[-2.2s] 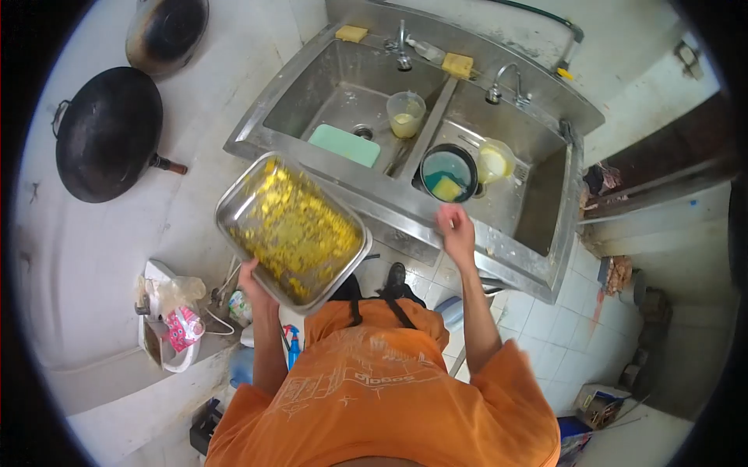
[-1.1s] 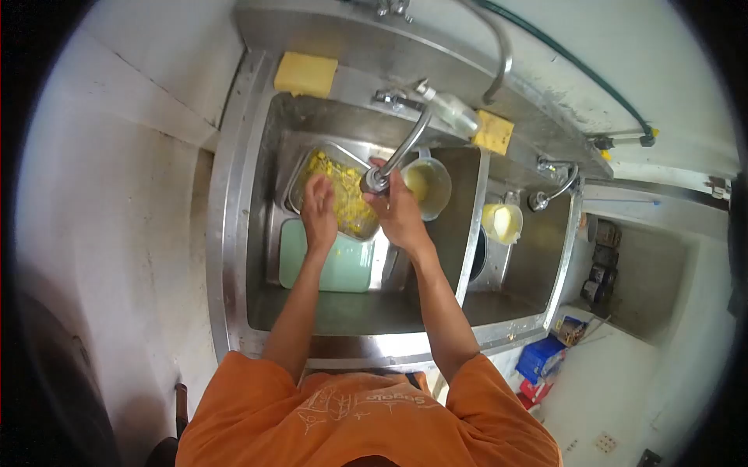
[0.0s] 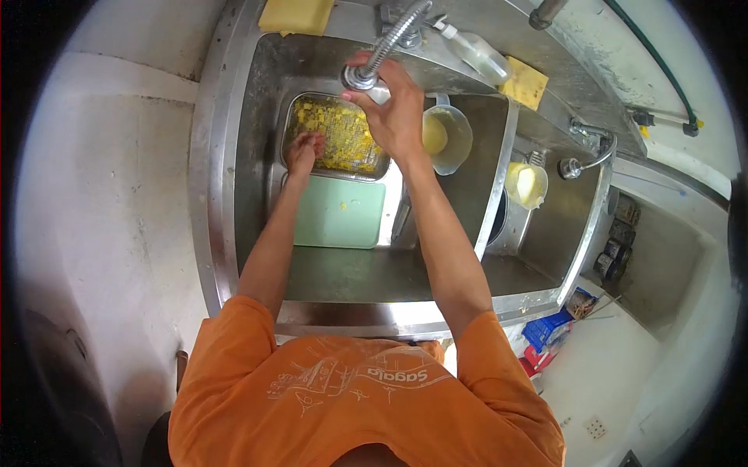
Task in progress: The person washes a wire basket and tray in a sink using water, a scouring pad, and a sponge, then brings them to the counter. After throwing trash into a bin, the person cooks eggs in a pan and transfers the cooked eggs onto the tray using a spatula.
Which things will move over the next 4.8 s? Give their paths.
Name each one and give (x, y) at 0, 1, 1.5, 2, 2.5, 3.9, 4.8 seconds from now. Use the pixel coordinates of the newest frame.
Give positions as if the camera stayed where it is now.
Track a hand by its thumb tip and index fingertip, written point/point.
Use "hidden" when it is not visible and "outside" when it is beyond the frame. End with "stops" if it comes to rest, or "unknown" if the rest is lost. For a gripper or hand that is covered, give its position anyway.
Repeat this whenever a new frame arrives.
wire mesh basket: (337, 135) (342, 134) (369, 152) (465, 249) (463, 263) (471, 276) (437, 306)
flexible faucet spout with spray head: (389, 43) (475, 101) stops
left hand: (312, 131)/(319, 130) (318, 130)/(309, 121) (357, 199)/(352, 187) (331, 246)/(329, 241) (274, 253)/(273, 251) (262, 262)/(261, 257) (332, 233)/(346, 234)
right hand: (348, 95)/(360, 64) (399, 123)/(381, 120) (379, 173)/(371, 176) (473, 229)/(486, 242) (477, 247)/(489, 258) (495, 265)/(505, 266) (497, 254)/(478, 249)

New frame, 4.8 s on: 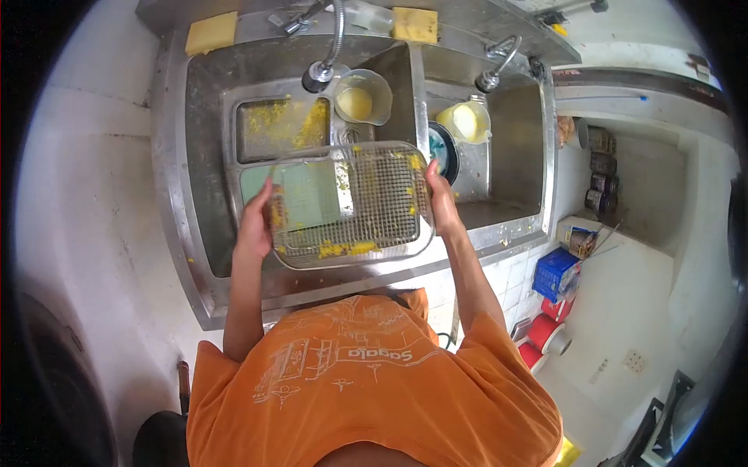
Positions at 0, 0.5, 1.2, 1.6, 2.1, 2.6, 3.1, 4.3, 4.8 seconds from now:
wire mesh basket: (351, 205) (311, 170) (414, 187) (299, 234) (291, 207) (368, 217) (352, 212) (349, 206) (346, 208)
steel wool scouring pad: hidden hidden hidden (443, 155) (422, 157) (491, 170) (397, 182) (366, 211) (379, 168)
left hand: (265, 186)/(281, 188) (407, 197)/(401, 185) (269, 199)/(271, 199) (201, 272)/(216, 258) (263, 287)/(272, 289) (300, 213)/(303, 235) (307, 214)/(301, 242) (279, 219)/(299, 235) (278, 219)/(296, 240)
right hand: (427, 167)/(413, 174) (359, 248)/(384, 204) (464, 208)/(461, 206) (436, 155)/(437, 152) (419, 157)/(421, 148) (476, 172)/(481, 157) (368, 205)/(380, 188) (361, 229)/(357, 209) (366, 193)/(372, 169)

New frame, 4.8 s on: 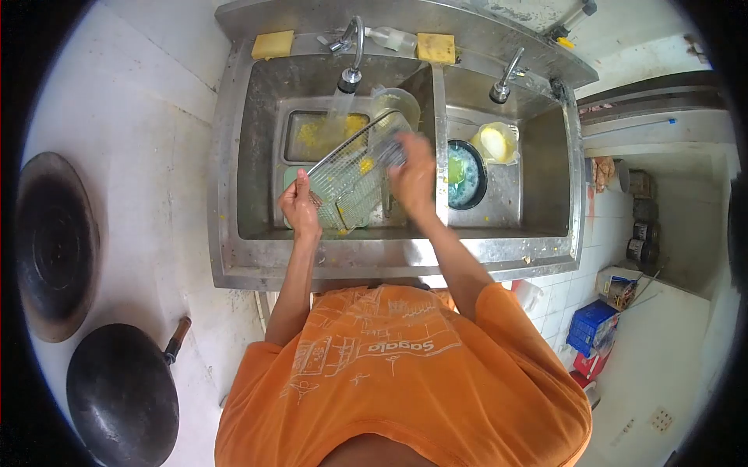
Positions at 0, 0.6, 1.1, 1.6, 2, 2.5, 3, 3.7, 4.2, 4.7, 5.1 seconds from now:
wire mesh basket: (355, 173) (362, 175) (372, 181) (351, 178) (332, 157) (326, 140) (307, 154) (312, 169) (315, 176) (326, 175) (341, 173)
steel wool scouring pad: (392, 151) (444, 126) (435, 132) (461, 180) (464, 152) (369, 163) (341, 235) (424, 147) (414, 149) (448, 138) (323, 160)
left hand: (298, 170)/(310, 193) (278, 174)/(291, 183) (357, 165)/(368, 154) (325, 164)/(325, 158) (313, 160)/(315, 166) (293, 149)/(304, 164) (262, 163)/(277, 168) (263, 191)/(278, 196) (277, 221)/(269, 229) (277, 215)/(266, 182) (293, 212)/(285, 177)
right hand: (380, 174)/(385, 150) (436, 125)/(446, 119) (428, 126)/(428, 126) (456, 180)/(464, 178) (453, 156)/(460, 145) (362, 190)/(344, 169) (352, 218)/(333, 206) (412, 154)/(414, 144) (392, 151)/(384, 146) (416, 133)/(422, 124) (334, 160)/(333, 137)

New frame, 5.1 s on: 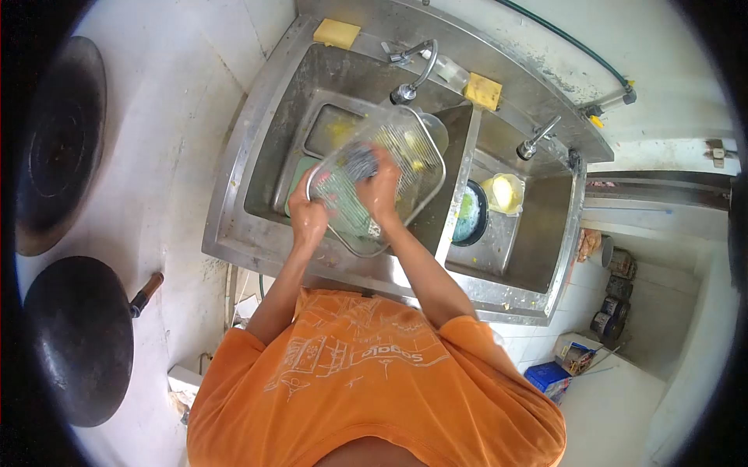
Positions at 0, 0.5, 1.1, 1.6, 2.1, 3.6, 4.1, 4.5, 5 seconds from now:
wire mesh basket: (375, 180) (381, 186) (375, 177) (365, 180) (388, 165) (391, 200) (392, 207) (381, 217) (382, 219)
steel wool scouring pad: (361, 162) (388, 155) (369, 169) (390, 188) (456, 174) (355, 179) (351, 189) (352, 194) (334, 205)
left hand: (318, 202)/(320, 165) (321, 205)/(325, 170) (311, 196)/(313, 160) (295, 197)/(307, 163) (325, 211)/(310, 182) (327, 208)/(329, 174) (317, 212)/(321, 179) (317, 218)/(320, 189) (315, 222)/(313, 191)
right hand: (370, 165)/(378, 143) (378, 166)/(377, 145) (368, 187)/(367, 163) (395, 201)/(387, 180) (441, 173)/(470, 165) (349, 176)/(362, 169) (340, 189)/(354, 182) (340, 193)/(352, 187) (336, 199)/(346, 192)

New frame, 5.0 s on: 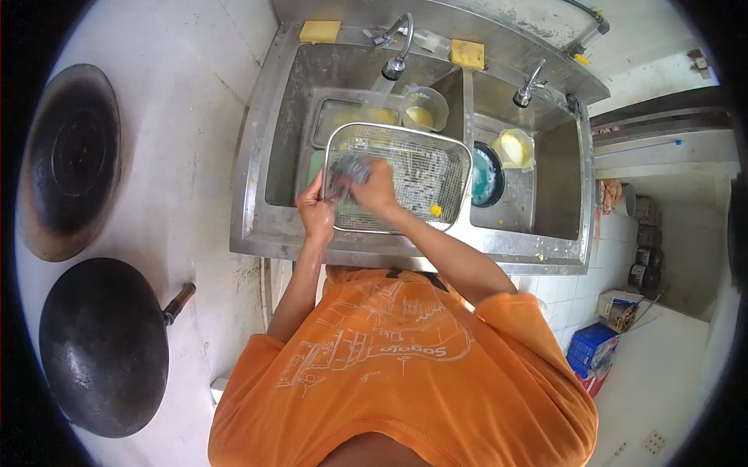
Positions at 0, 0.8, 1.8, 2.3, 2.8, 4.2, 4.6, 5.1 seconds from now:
wire mesh basket: (397, 179) (394, 172) (384, 142) (366, 144) (373, 104) (377, 156) (387, 166) (379, 157)
steel wool scouring pad: (349, 173) (345, 174) (340, 206) (418, 188) (492, 165) (476, 193) (511, 151) (356, 167)
left hand: (334, 194)/(327, 165) (330, 194)/(324, 162) (306, 179)/(301, 145) (300, 184)/(294, 143) (311, 162)/(325, 131) (329, 195)/(308, 169) (338, 199)/(329, 157) (322, 179)/(326, 146)
right hand: (350, 166)/(358, 159) (342, 163)/(353, 153) (354, 176)/(343, 167) (417, 177)/(402, 167) (481, 165)/(492, 155) (469, 190)/(471, 187) (499, 155)/(502, 146) (351, 176)/(354, 160)

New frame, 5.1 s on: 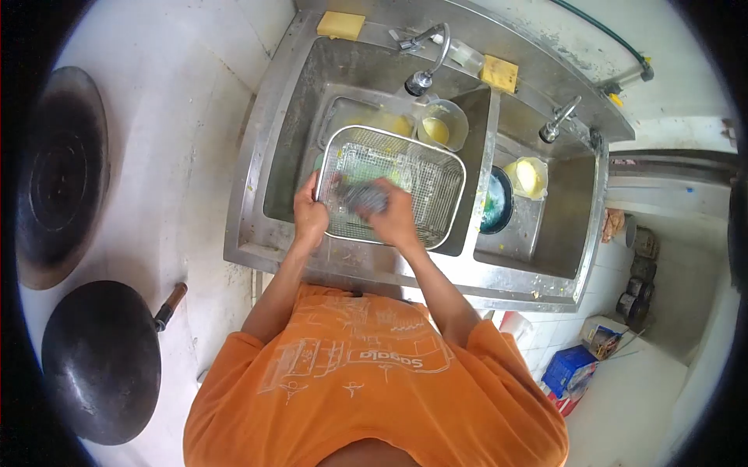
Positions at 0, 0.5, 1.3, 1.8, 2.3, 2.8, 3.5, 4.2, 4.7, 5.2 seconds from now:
wire mesh basket: (390, 187) (384, 154) (409, 170) (412, 167) (415, 191) (390, 189) (367, 200) (407, 192) (384, 183) (371, 163)
steel wool scouring pad: (365, 197) (428, 190) (455, 208) (441, 202) (396, 165) (362, 210) hidden hidden hidden hidden
yellow dish sponge: (493, 194) (493, 194) (493, 194) (493, 194) (493, 194) (493, 194) (482, 193) (382, 167) (332, 181) (397, 194)
left hand: (326, 204)/(334, 167) (368, 189)/(387, 179) (410, 211)/(416, 183) (408, 215)/(413, 182) (350, 202)/(358, 169) (326, 195)/(329, 158) (317, 217)/(316, 191) (352, 209)/(345, 168) (327, 184)/(326, 152) (325, 168)/(320, 135)
right hand: (358, 207)/(363, 188) (436, 175)/(428, 164) (426, 224)/(429, 186) (426, 202)/(421, 178) (375, 162)/(389, 152) (371, 213)/(374, 192) (481, 190)/(486, 189) (385, 168)/(386, 167) (352, 194)/(342, 181) (400, 215)/(393, 194)

